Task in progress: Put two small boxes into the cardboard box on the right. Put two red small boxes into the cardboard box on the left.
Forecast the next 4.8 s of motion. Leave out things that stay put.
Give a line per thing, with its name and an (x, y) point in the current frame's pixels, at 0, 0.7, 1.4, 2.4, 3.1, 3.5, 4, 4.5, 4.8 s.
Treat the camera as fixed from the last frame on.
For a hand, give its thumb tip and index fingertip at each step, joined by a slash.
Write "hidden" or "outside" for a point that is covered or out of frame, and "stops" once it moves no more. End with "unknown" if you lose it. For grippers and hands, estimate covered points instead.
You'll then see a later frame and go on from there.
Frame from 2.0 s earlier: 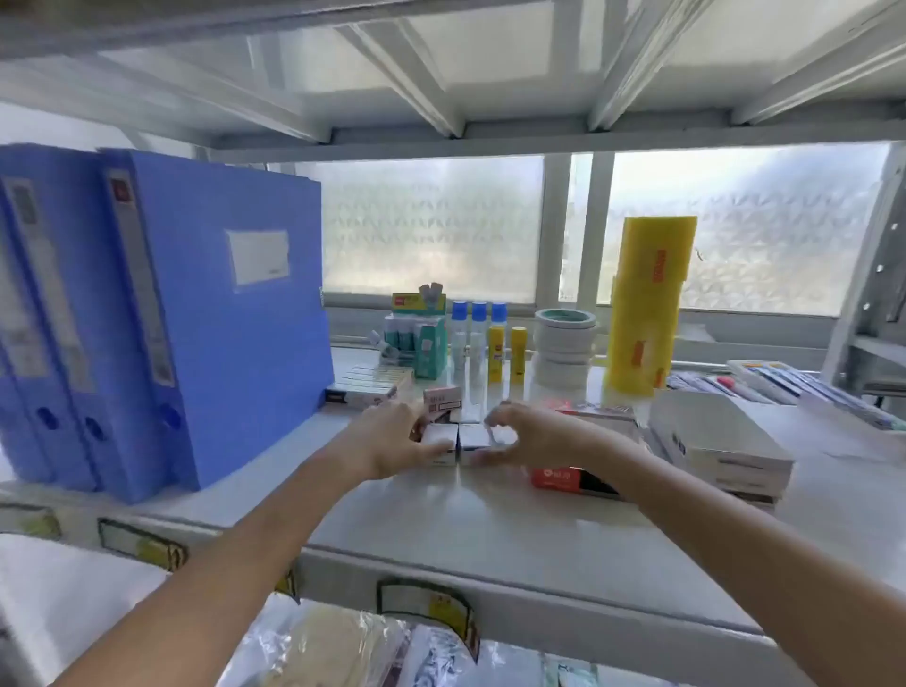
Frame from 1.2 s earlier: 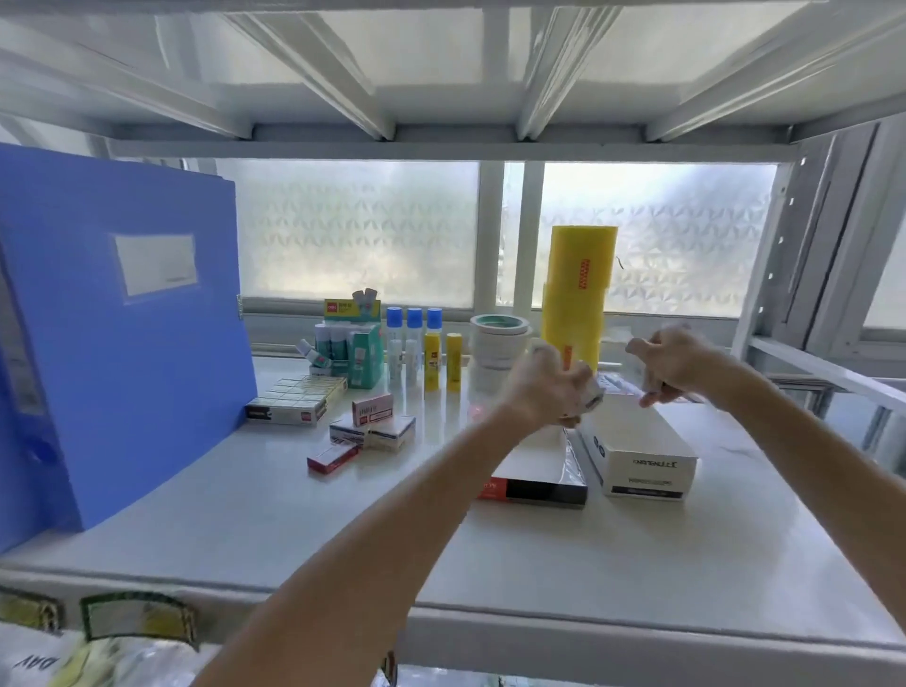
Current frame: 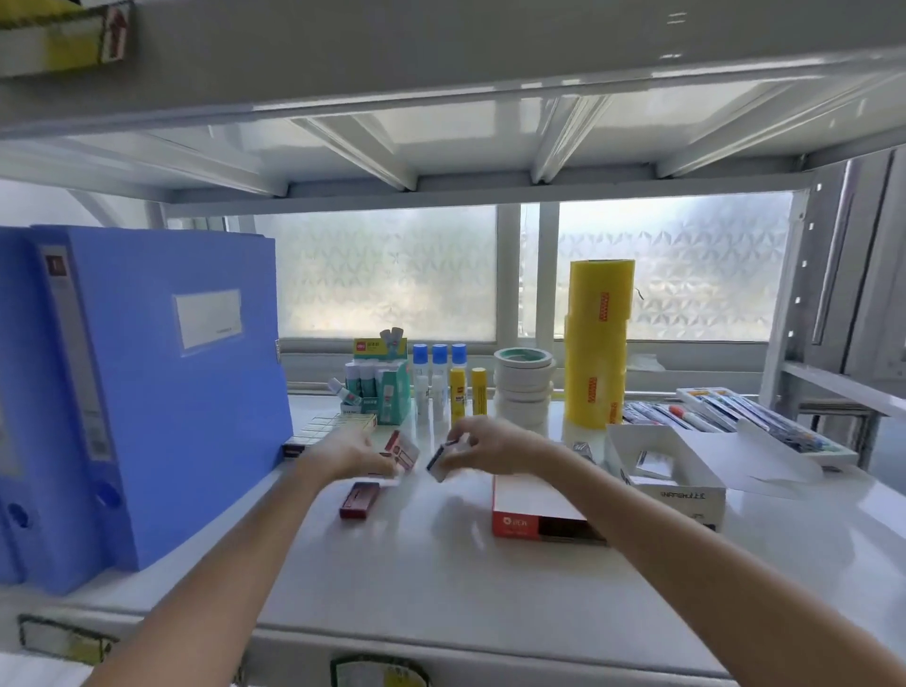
small white paper clip box: (444, 459) (687, 446) hidden hidden hidden hidden hidden hidden hidden
small red staple box: (360, 500) (360, 500) (360, 500) (540, 485) (528, 494) (528, 482) (531, 494) stops
small red staple box: (402, 450) (402, 450) (377, 469) (580, 479) (559, 500) (555, 497) stops
left hand: (393, 470)/(380, 467) (688, 473)/(690, 418) (365, 494)/(356, 487) (536, 507)/(541, 467) (542, 515)/(534, 481) (541, 506)/(531, 471) (526, 509)/(528, 474) stops
right hand: (439, 459)/(450, 447) (696, 467)/(658, 425) (376, 476)/(380, 459) (573, 490)/(569, 478) (545, 514)/(528, 472) (545, 514)/(529, 464) (541, 513)/(526, 455) stops

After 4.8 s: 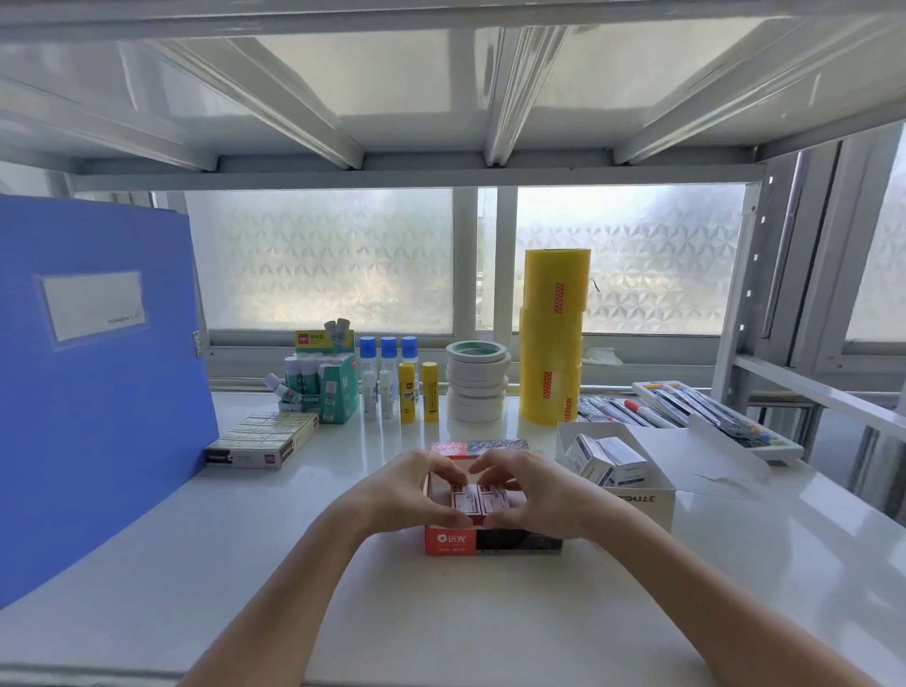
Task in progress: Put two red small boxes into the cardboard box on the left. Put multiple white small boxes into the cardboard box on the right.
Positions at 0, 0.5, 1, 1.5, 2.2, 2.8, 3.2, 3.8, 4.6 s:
small white paper clip box: hidden hidden hidden hidden (622, 459) (633, 429) stops
left hand: (471, 515)/(470, 478) (470, 514)/(471, 476) (474, 513)/(475, 476) (480, 518)/(476, 478) (607, 472)/(594, 444) (568, 462)/(589, 417) (562, 428)/(597, 392) (587, 471)/(604, 416) (581, 482)/(595, 474)
right hand: (480, 519)/(470, 464) (478, 520)/(467, 464) (481, 516)/(469, 464) (482, 517)/(470, 466) (626, 481)/(606, 444) (633, 455)/(623, 414) (628, 457)/(614, 417) (630, 455)/(618, 414) (627, 452)/(621, 413)

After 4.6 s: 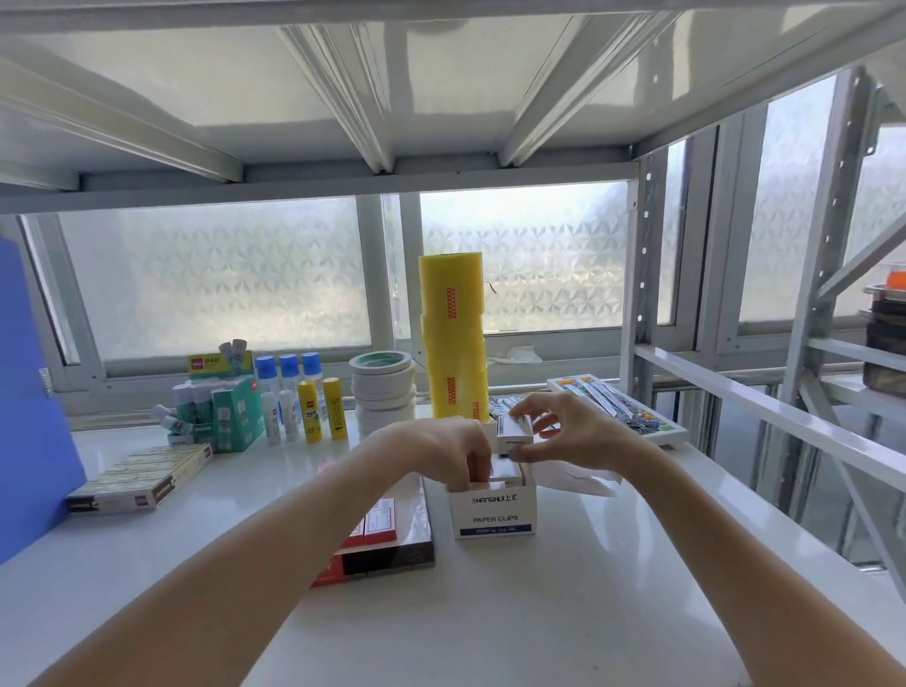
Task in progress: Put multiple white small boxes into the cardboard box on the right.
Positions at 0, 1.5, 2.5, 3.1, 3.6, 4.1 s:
small white paper clip box: (481, 476) (463, 474) hidden hidden hidden hidden
small white paper clip box: (514, 429) (494, 466) hidden hidden hidden hidden
white cardboard paper clips carton: (493, 493) (493, 493) (476, 493) (477, 494) (464, 489) (452, 499)
left hand: (467, 490)/(484, 480) (456, 486)/(463, 470) (458, 482)/(467, 455) (452, 485)/(463, 463) (367, 554)/(374, 523) (336, 561)/(360, 538)
right hand: (508, 455)/(508, 415) (482, 472)/(486, 463) (504, 487)/(500, 475) (497, 489)/(492, 472) (498, 503)/(493, 488) (495, 512)/(485, 504)

